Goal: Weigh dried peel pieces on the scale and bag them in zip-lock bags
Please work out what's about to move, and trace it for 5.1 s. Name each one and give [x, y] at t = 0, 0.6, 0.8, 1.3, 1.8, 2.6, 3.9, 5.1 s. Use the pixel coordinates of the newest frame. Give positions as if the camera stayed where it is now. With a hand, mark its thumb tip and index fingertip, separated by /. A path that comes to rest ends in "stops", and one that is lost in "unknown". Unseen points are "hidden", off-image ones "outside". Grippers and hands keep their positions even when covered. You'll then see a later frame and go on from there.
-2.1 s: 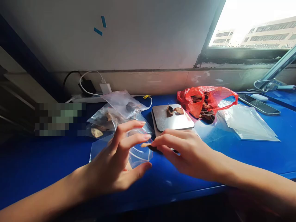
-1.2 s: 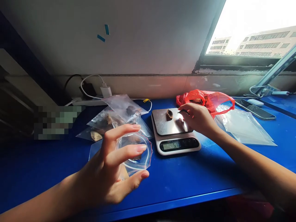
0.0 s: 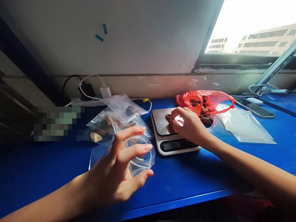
clear zip-lock bag: [129, 157] [128, 157] [129, 156] [134, 162] [134, 151] [152, 171] [163, 193] [115, 111]
dried peel piece: [169, 118] [163, 131] [159, 148] [151, 158] [146, 148] hidden hidden hidden
left hand: [143, 165]/[149, 149] [142, 164]/[147, 150] [144, 165]/[149, 149] [150, 168]/[156, 153] [154, 172]/[143, 142] [139, 131]/[135, 135] [151, 156]/[155, 164] [93, 91]/[88, 98]
right hand: [171, 120]/[171, 121] [171, 133]/[168, 136] [169, 150]/[167, 153] [159, 161]/[151, 162] [160, 158]/[161, 167] [171, 129]/[169, 125] [160, 156]/[161, 163] [186, 120]/[184, 124]

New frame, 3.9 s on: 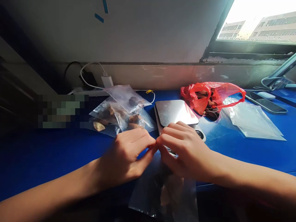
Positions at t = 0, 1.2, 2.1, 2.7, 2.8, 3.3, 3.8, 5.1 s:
clear zip-lock bag: [164, 182] [116, 102] [119, 101] [121, 103] stops
long orange-brown dried peel: hidden hidden hidden [180, 94] [169, 108] stops
left hand: [153, 146]/[157, 154] [92, 78]/[88, 86] [126, 120]/[130, 105] [126, 126]/[132, 109] stops
right hand: [163, 146]/[164, 153] [192, 111]/[190, 114] unknown

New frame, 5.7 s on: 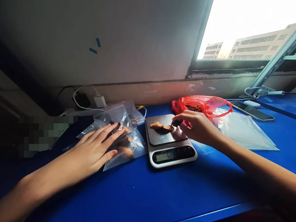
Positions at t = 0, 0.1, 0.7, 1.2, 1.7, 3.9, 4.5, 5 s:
clear zip-lock bag: hidden hidden hidden hidden hidden hidden [143, 194] [139, 189]
left hand: [115, 149]/[123, 129] [115, 149]/[123, 129] [116, 149]/[123, 129] [115, 149]/[123, 129] [115, 149]/[123, 129] [117, 164]/[137, 156] [124, 181]/[143, 173] [124, 166]/[129, 179]
right hand: [181, 123]/[173, 122] [181, 126]/[172, 125] [196, 126]/[182, 114] [199, 123]/[185, 114] [203, 111]/[193, 103] unknown

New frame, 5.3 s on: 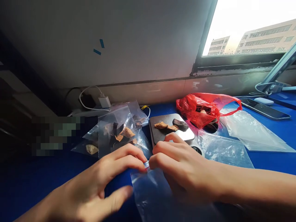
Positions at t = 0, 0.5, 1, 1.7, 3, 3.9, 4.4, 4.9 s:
clear zip-lock bag: [162, 194] [136, 185] [130, 152] [128, 164] [131, 172] [133, 170] [133, 166] [134, 169]
long orange-brown dried peel: [166, 126] [166, 126] [166, 126] [166, 126] [166, 126] [167, 137] [162, 155] [156, 174]
dark curved dried peel: [180, 125] [180, 125] [180, 123] [180, 122] hidden [128, 175] [142, 186] [156, 197]
left hand: [125, 181]/[140, 172] [125, 146]/[125, 160] unknown
right hand: [162, 175]/[153, 176] [154, 157]/[144, 153] [158, 155]/[148, 131] [183, 123]/[177, 124] [152, 176]/[142, 171] [176, 126]/[175, 128] [153, 185]/[144, 150] [164, 168]/[165, 175]

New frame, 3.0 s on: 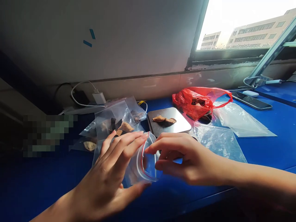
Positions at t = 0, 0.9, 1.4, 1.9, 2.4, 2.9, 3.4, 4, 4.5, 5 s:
clear zip-lock bag: [134, 162] [137, 159] [136, 156] [138, 158] [160, 162] [168, 180] [170, 181] [180, 206] [179, 205] [174, 195]
long orange-brown dried peel: [164, 120] [167, 127] [163, 144] [159, 162] [154, 182] [169, 191] [169, 197] hidden hidden hidden
dark curved dried peel: hidden [134, 161] [148, 171] [162, 180] [175, 189] [191, 206] [192, 208] [204, 221] outside outside
left hand: [142, 173]/[146, 140] [139, 174]/[135, 139] [141, 174]/[135, 138] [138, 159]/[125, 125] [133, 140]/[136, 134] [136, 142]/[129, 153] [136, 144]/[132, 153] [148, 163]/[146, 175] [146, 163]/[147, 168] [136, 157]/[138, 162]
right hand: [155, 163]/[145, 160] [176, 116]/[175, 118] [158, 170]/[147, 140] [167, 155]/[168, 160] [169, 125]/[168, 117] [168, 134]/[165, 125] [168, 135]/[163, 130] [155, 169]/[157, 171] [155, 165]/[157, 167] [160, 151]/[162, 156]

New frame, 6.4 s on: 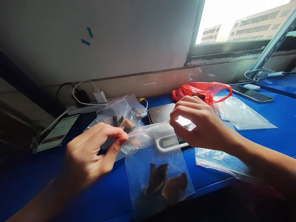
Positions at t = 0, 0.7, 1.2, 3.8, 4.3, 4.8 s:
clear zip-lock bag: [157, 168] [167, 187] [155, 181] [116, 109] stops
long orange-brown dried peel: [156, 178] [157, 187] [158, 195] hidden hidden hidden
dark curved dried peel: [175, 187] [187, 205] [180, 202] hidden hidden hidden
red plastic bag: [199, 93] [199, 93] [199, 93] hidden [194, 96] [187, 96]
left hand: [121, 136]/[123, 139] [140, 155]/[145, 157] [130, 145]/[133, 149] [122, 138]/[128, 122] stops
right hand: [176, 120]/[176, 127] [154, 149]/[155, 153] [160, 141]/[161, 147] unknown

